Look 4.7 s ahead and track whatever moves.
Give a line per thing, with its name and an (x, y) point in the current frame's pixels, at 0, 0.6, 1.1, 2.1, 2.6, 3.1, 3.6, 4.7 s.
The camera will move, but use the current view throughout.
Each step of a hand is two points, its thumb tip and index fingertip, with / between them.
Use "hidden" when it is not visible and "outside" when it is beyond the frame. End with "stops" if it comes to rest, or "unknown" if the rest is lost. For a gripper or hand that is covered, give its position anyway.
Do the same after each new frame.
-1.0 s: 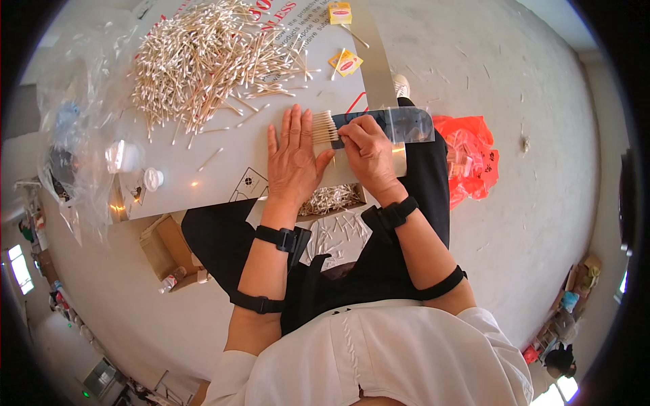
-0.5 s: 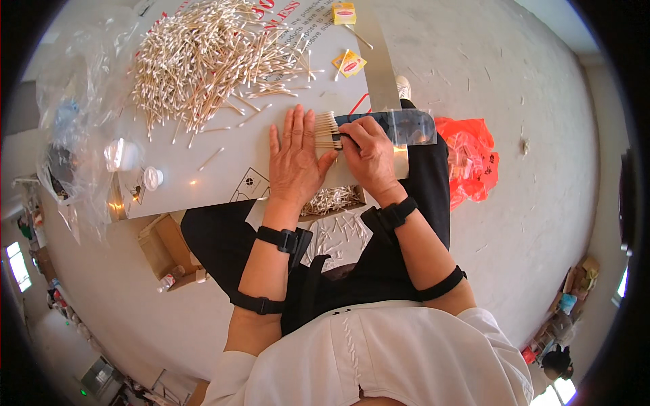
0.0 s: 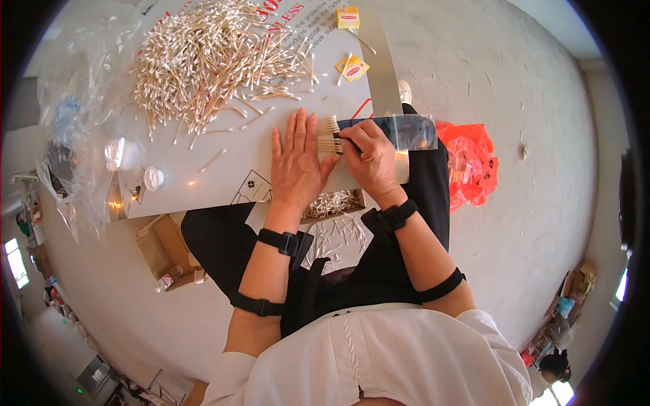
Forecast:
right hand: (345, 142)/(343, 138) (344, 137)/(342, 128) (342, 134)/(340, 125) (346, 159)/(346, 144) (343, 158)/(346, 148) (343, 153)/(344, 144) (342, 145)/(341, 130) (335, 120)/(336, 115)

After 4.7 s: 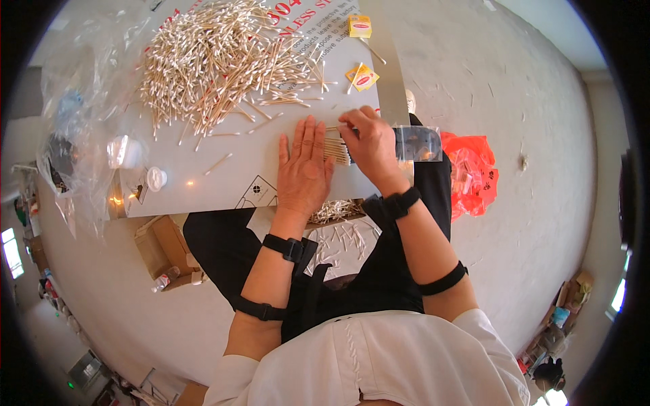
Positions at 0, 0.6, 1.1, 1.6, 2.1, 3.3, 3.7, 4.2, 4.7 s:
row of cotton swabs: (332, 148) (333, 150) (333, 149) (334, 147) (327, 147) (367, 145) stops
right hand: (343, 128)/(343, 123) (329, 109)/(334, 107) (335, 114)/(338, 113) (346, 118)/(347, 118) (363, 130)/(354, 115) (393, 152)/(399, 126) (401, 149)/(408, 130) (390, 147)/(393, 144) (383, 155)/(379, 126)

